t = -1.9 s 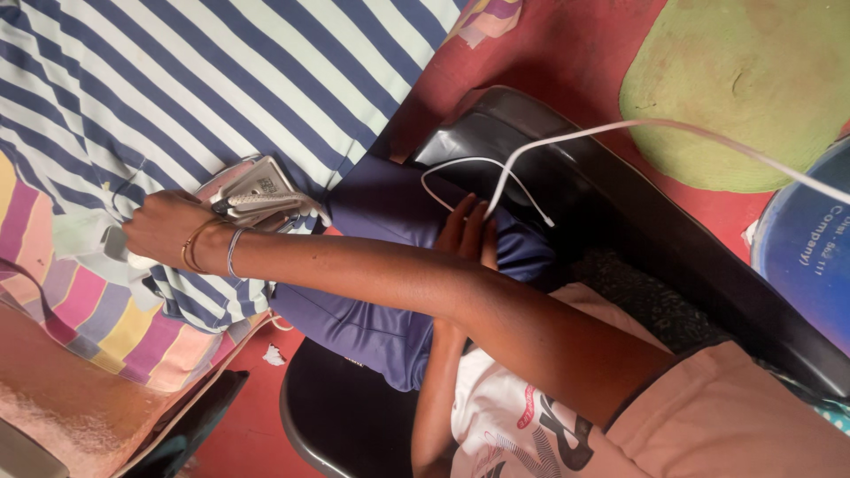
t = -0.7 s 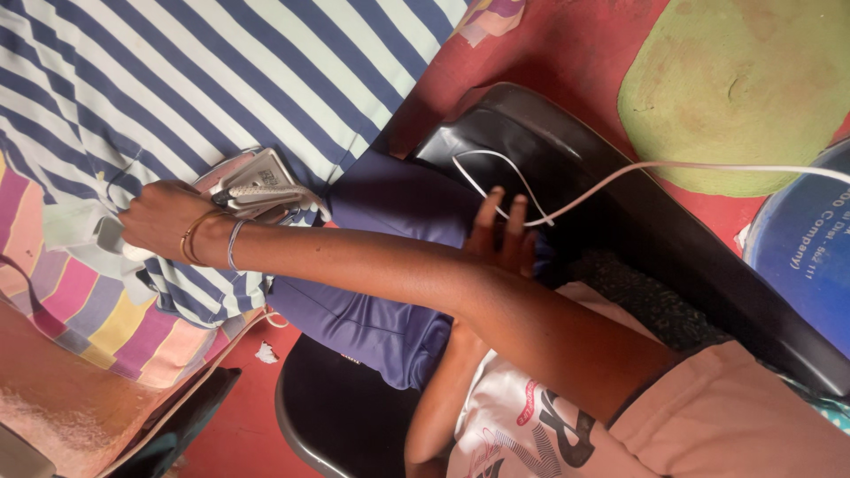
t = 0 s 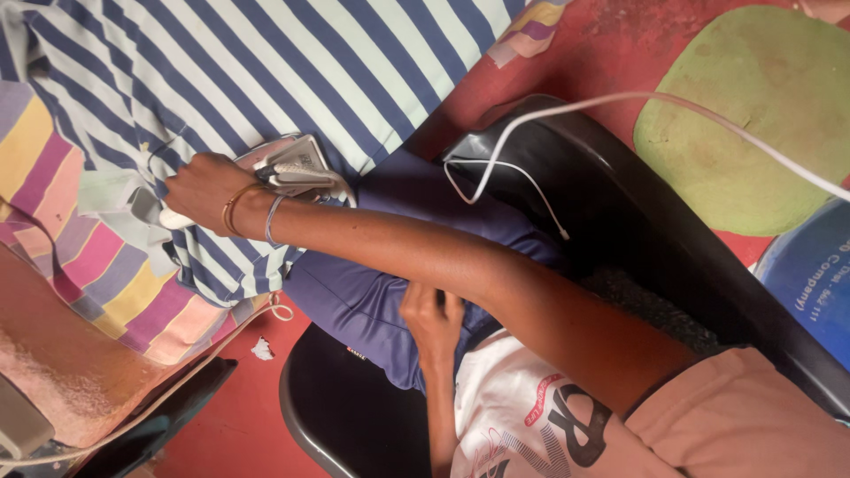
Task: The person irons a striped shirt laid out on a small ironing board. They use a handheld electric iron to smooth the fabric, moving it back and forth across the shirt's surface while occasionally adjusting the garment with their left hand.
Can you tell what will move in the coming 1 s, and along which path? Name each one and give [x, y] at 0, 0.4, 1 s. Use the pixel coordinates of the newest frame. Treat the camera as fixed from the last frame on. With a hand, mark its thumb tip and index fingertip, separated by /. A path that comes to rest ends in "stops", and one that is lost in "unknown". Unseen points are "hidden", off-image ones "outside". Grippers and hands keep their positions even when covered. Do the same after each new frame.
chrome electric iron with white handle: [263, 175] [277, 168] [299, 165]
left hand: [448, 277]/[440, 269] [392, 249]/[394, 245] [393, 238]/[394, 238]
right hand: [211, 205]/[205, 205] [227, 192]/[229, 176] [269, 190]/[262, 160]

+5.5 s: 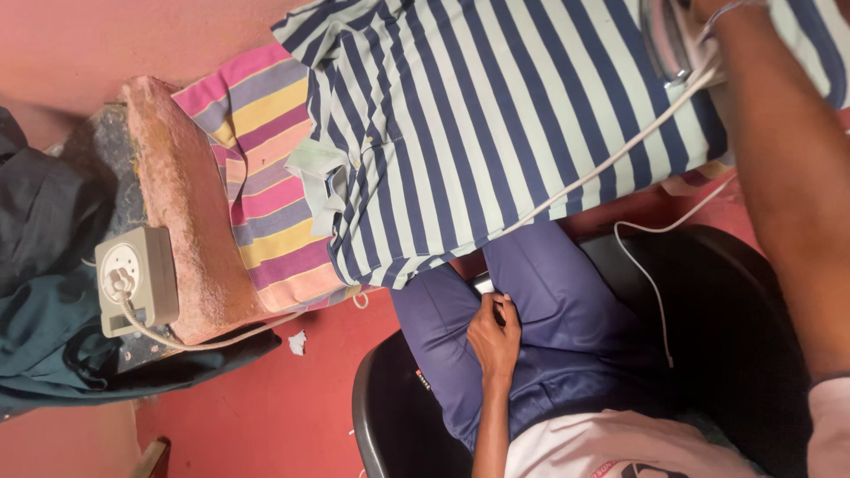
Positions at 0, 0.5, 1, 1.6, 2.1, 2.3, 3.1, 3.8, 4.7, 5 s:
chrome electric iron with white handle: hidden hidden hidden [498, 224] [432, 261] [473, 243] [584, 94] [596, 17] [595, 75] [589, 46]
left hand: [506, 297]/[505, 303] [503, 301]/[501, 312] [502, 304]/[500, 310] [508, 306]/[504, 309] [510, 312]/[509, 310] [510, 313]/[510, 311] [506, 306]/[506, 306] [500, 303]/[500, 313] [493, 305]/[493, 311] [490, 306]/[490, 314]

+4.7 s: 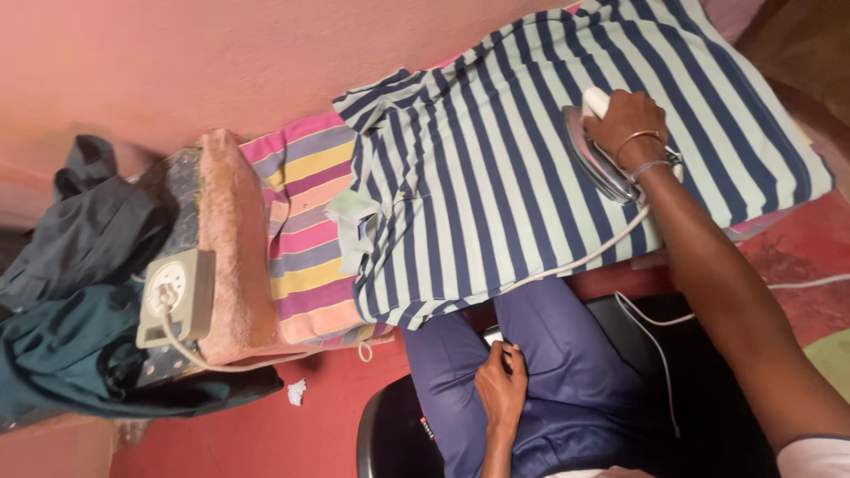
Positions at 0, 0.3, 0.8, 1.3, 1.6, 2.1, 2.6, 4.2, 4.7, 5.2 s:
chrome electric iron with white handle: [614, 149] [608, 126] [597, 124] [577, 181] [542, 215] [448, 249] [477, 257] [629, 139] hidden hidden
left hand: [514, 348]/[513, 354] [511, 348]/[510, 357] [509, 350]/[507, 359] [503, 341]/[500, 347] [502, 336]/[498, 341] [499, 340]/[496, 343] [514, 347]/[511, 349] [522, 342]/[520, 348] [525, 342]/[523, 352] [524, 337]/[521, 345]
right hand: [584, 124]/[612, 116] [580, 100]/[606, 95] [572, 92]/[595, 92] [546, 157]/[565, 151] [513, 204]/[523, 188] [418, 250]/[427, 235] [445, 251]/[462, 240] [606, 110]/[634, 99] unknown

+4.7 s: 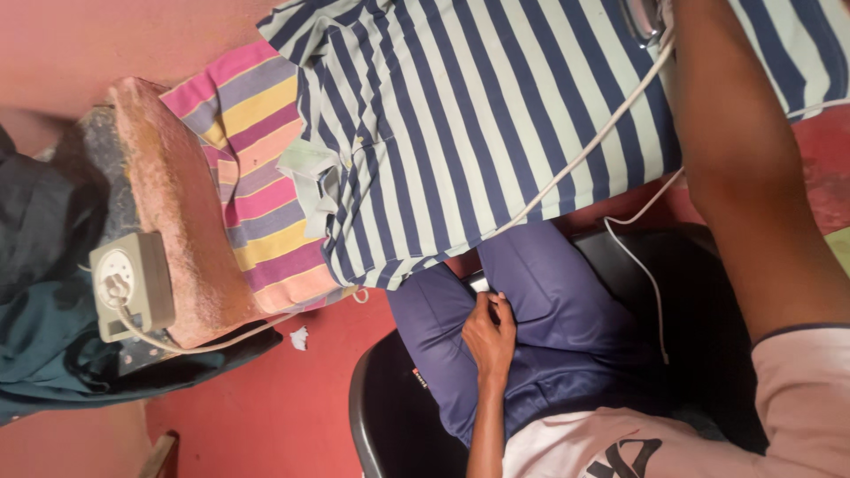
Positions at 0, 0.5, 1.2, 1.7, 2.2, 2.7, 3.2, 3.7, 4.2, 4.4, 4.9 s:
chrome electric iron with white handle: hidden hidden [484, 191] [437, 205] [558, 75] [682, 13] [554, 170] [412, 237] [466, 204] [551, 108] [676, 43]
left hand: [501, 294]/[500, 303] [501, 288]/[498, 295] [500, 291]/[498, 297] [502, 295]/[499, 299] [502, 296]/[501, 297] [502, 303]/[500, 307] [498, 308]/[495, 312] [494, 306]/[493, 305] [485, 309]/[483, 310] [491, 305]/[489, 307] [496, 299]/[494, 302]

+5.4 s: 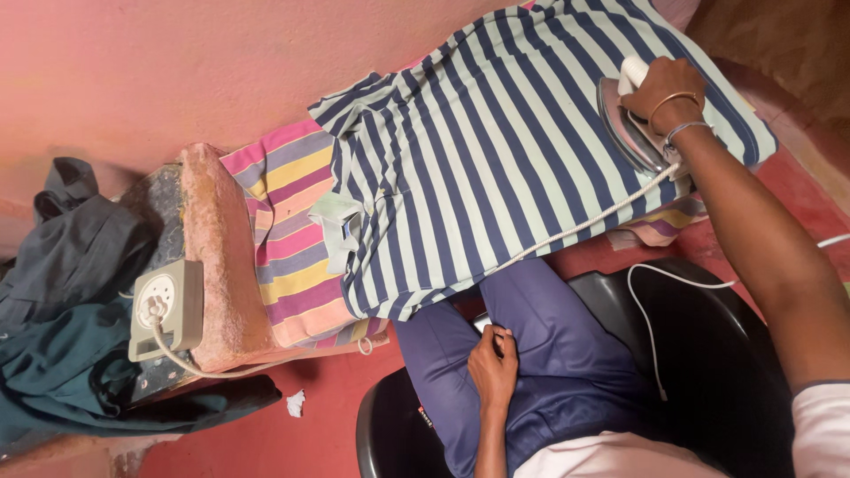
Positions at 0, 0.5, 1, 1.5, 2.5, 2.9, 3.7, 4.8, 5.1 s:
chrome electric iron with white handle: [648, 119] [638, 97] [647, 130] [601, 173] [455, 235] [464, 242] [478, 201] [614, 96] [615, 68]
left hand: [506, 333]/[505, 337] [501, 332]/[500, 340] [506, 332]/[503, 339] [502, 331]/[501, 337] [493, 333]/[489, 336] [497, 332]/[493, 335] [501, 334]/[499, 337] [504, 324]/[502, 330] [498, 320]/[495, 321]
right hand: [622, 104]/[653, 86] [613, 76]/[643, 59] [619, 115]/[650, 102] [570, 171]/[587, 146] [430, 234]/[433, 219] [436, 241]/[444, 223] [452, 192]/[465, 183] [585, 81]/[614, 63] [588, 49]/[621, 27]

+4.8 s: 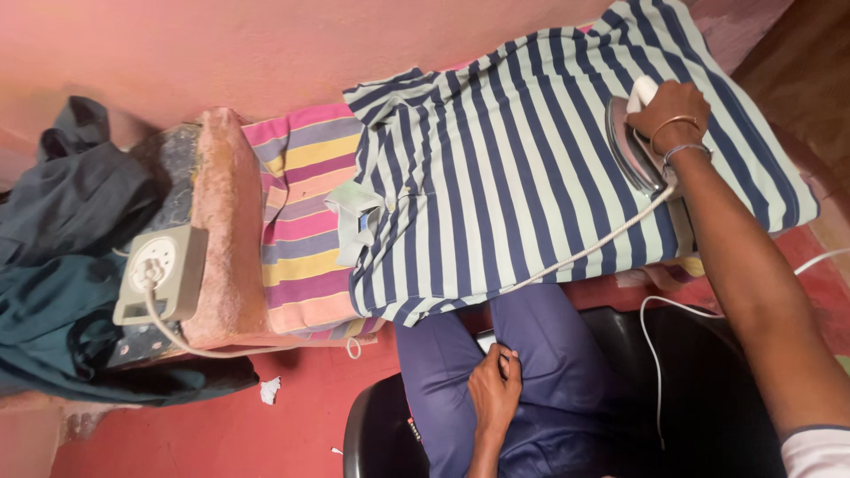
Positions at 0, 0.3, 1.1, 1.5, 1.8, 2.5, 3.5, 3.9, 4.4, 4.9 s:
chrome electric iron with white handle: [653, 139] [658, 113] [642, 174] [587, 220] [518, 240] [465, 236] [568, 186] [652, 153] [650, 171] [626, 198]
right hand: [627, 120]/[659, 107] [634, 89]/[671, 73] [616, 154]/[645, 141] [552, 220]/[564, 192] [490, 241]/[495, 222] [418, 224]/[440, 215] [545, 173]/[560, 163] [628, 130]/[658, 122] [620, 158]/[647, 139] [585, 193]/[603, 170]

